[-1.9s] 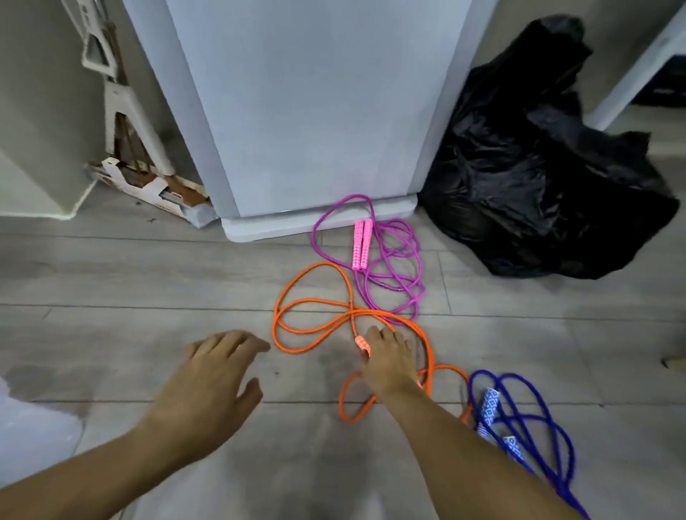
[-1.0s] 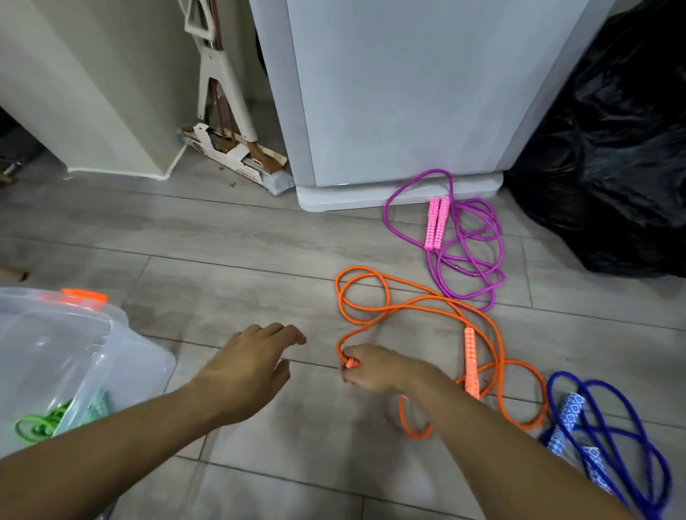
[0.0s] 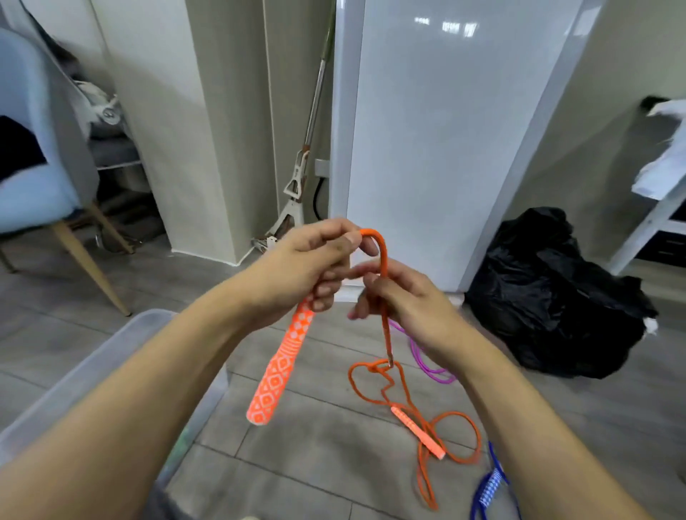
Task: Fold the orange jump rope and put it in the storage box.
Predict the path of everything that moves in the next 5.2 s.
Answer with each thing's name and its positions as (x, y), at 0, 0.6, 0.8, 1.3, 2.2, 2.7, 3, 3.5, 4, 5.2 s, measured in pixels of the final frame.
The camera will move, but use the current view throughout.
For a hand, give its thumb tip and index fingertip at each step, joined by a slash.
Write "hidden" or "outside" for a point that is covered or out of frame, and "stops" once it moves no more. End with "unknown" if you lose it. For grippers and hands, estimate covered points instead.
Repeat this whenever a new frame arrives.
orange jump rope: (384, 359) (413, 326) (413, 326) (370, 334) (348, 323) (333, 286) (347, 311) (352, 303) (336, 277) (350, 311)
left hand: (353, 233)/(367, 252) (195, 235)/(210, 234) (275, 245)/(290, 253) (310, 248)/(323, 265) (351, 264)/(355, 285) (249, 231)/(259, 223) (327, 263)/(342, 272) (327, 258)/(327, 264) (329, 271)/(337, 268) (334, 261)/(341, 270)
right hand: (364, 280)/(350, 279) (435, 258)/(427, 264) (429, 248)/(417, 272) (394, 256)/(386, 277) (350, 272)/(353, 287) (391, 301)/(396, 325) (369, 265)/(370, 283) (368, 272)/(383, 297) (408, 250)/(398, 267) (377, 264)/(376, 284)

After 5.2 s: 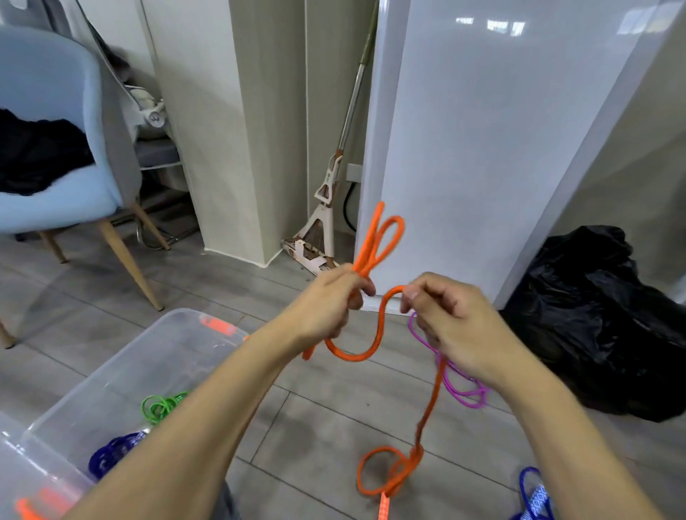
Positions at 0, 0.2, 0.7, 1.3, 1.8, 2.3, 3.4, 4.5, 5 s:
orange jump rope: (375, 338) (387, 328) (317, 283) (368, 325) (306, 297) (365, 320) (345, 311) (358, 345) (389, 361)
left hand: (361, 281)/(368, 292) (377, 295)/(384, 312) (288, 241)/(294, 243) (387, 276)/(386, 299) (277, 240)/(274, 245) (363, 267)/(366, 284) (363, 232)/(366, 261) (323, 303)/(317, 313) (320, 397)/(316, 402)
right hand: (407, 290)/(405, 312) (388, 286)/(391, 313) (443, 309)/(452, 340) (380, 300)/(377, 315) (394, 336)/(406, 368) (406, 293)/(403, 318) (359, 413)/(349, 384) (447, 319)/(439, 323) (468, 306)/(469, 313)

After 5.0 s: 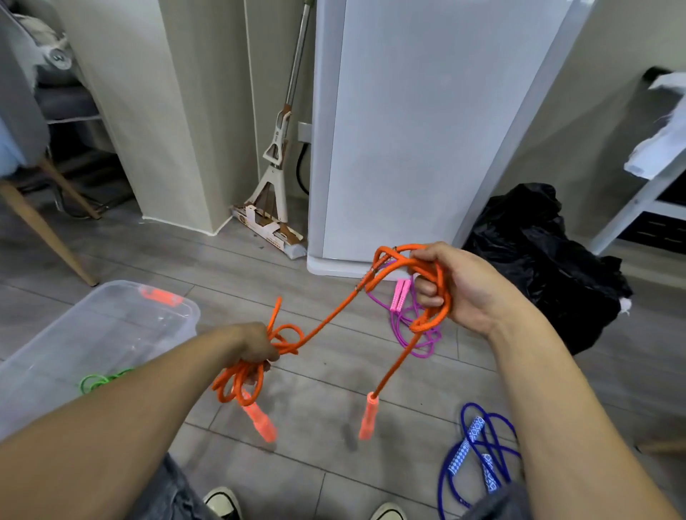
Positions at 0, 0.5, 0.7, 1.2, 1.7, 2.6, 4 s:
orange jump rope: (338, 316) (316, 343) (322, 360) (319, 329) (324, 346) (309, 313) (297, 329)
left hand: (271, 357)/(268, 362) (310, 287)/(319, 288) (333, 267)/(340, 274) (264, 232)/(273, 254) (353, 293)/(342, 290) (237, 196)/(243, 210) (316, 255)/(321, 267)
right hand: (411, 256)/(411, 262) (356, 281)/(351, 287) (352, 295)/(346, 289) (399, 275)/(390, 301) (371, 270)/(361, 282) (340, 316)/(345, 311) (319, 282)/(329, 253)

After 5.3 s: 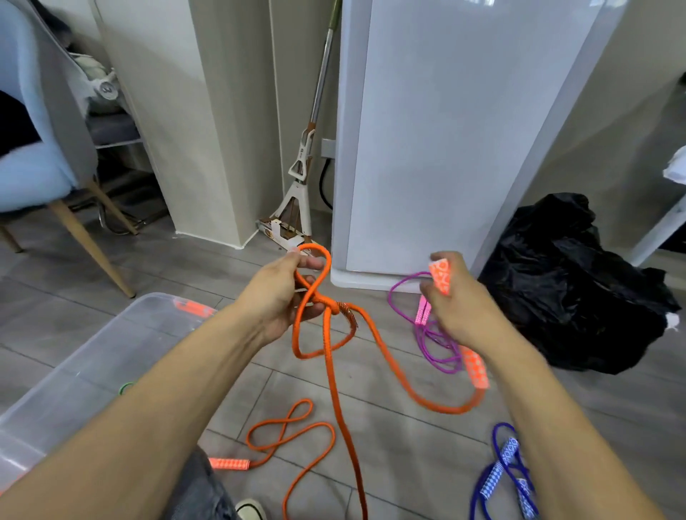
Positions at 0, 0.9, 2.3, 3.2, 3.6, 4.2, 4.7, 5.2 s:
orange jump rope: (330, 348) (356, 340) (355, 343) (306, 362) (302, 340) (331, 333) (300, 369) (327, 370)
left hand: (300, 249)/(328, 269) (291, 258)/(292, 280) (306, 244)/(314, 250) (304, 195)/(324, 202) (248, 112)/(279, 105) (306, 199)/(327, 202) (317, 238)/(330, 247) (314, 245)/(319, 248)
right hand: (417, 296)/(422, 265) (392, 289)/(389, 287) (418, 269)/(414, 275) (328, 315)/(327, 297) (330, 341)/(333, 329) (404, 245)/(390, 284) (404, 315)/(426, 343) (405, 319)/(406, 335)

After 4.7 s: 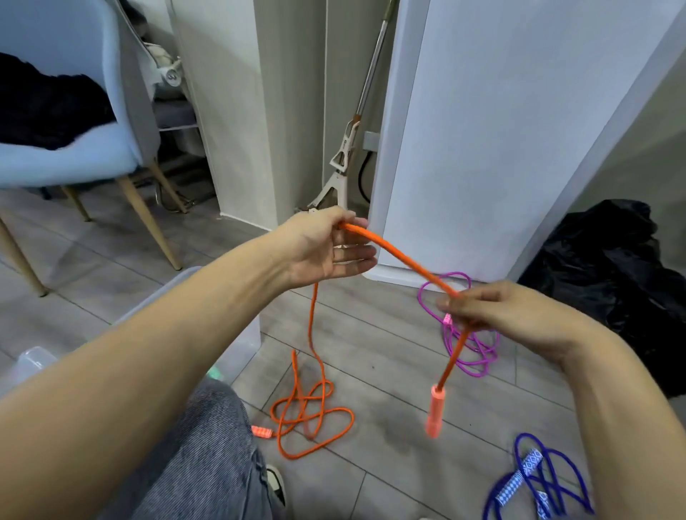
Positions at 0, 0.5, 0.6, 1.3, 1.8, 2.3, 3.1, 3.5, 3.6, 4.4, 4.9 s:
orange jump rope: (332, 343) (357, 348) (345, 352) (365, 372) (370, 304) (365, 329) (355, 348) (344, 316) (345, 320) (376, 331) (354, 305)
left hand: (359, 222)/(371, 231) (355, 229)/(359, 233) (324, 226)/(329, 231) (411, 288)/(416, 307) (290, 211)/(310, 217) (373, 271)/(390, 275) (383, 266)/(398, 288) (302, 220)/(309, 214) (284, 219)/(285, 212) (390, 266)/(405, 275) (326, 236)/(334, 241)
right hand: (437, 304)/(457, 333) (438, 309)/(437, 325) (443, 331)/(449, 349) (408, 263)/(415, 272) (467, 291)/(464, 315) (390, 275)/(384, 294) (380, 287)/(376, 287) (400, 311)/(403, 343) (431, 305)/(432, 332) (414, 269)/(416, 296) (490, 267)/(482, 289)

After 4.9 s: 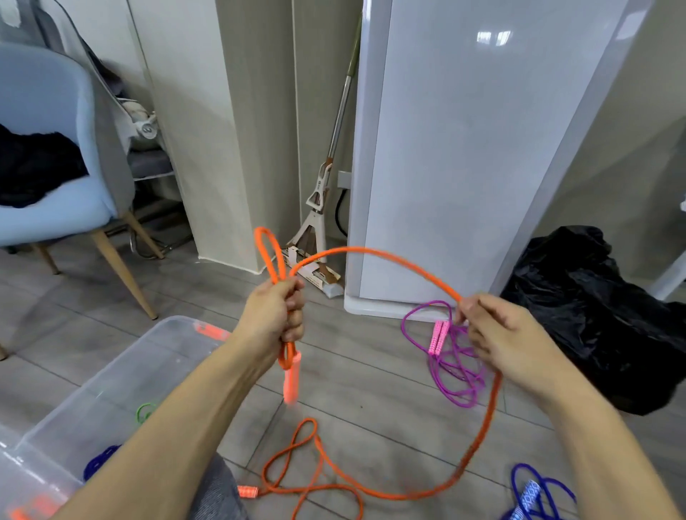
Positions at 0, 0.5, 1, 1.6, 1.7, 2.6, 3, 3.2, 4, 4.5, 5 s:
orange jump rope: (332, 354) (350, 370) (304, 329) (359, 356) (355, 354) (353, 350) (306, 326) (284, 328) (350, 337) (337, 330) (347, 340)
left hand: (300, 285)/(308, 290) (363, 310)/(364, 335) (289, 274)/(294, 274) (370, 304)/(370, 334) (368, 301)/(362, 332) (367, 309)/(368, 328) (290, 274)/(287, 272) (257, 261)/(254, 266) (359, 297)/(360, 321) (345, 293)/(349, 303) (362, 298)/(362, 325)
right hand: (459, 306)/(453, 328) (355, 331)/(353, 334) (430, 326)/(431, 352) (376, 310)/(382, 342) (388, 306)/(403, 340) (367, 325)/(369, 341) (387, 362)/(397, 397) (434, 345)/(442, 374) (405, 316)/(408, 347) (400, 297)/(393, 323) (357, 327)/(352, 352)

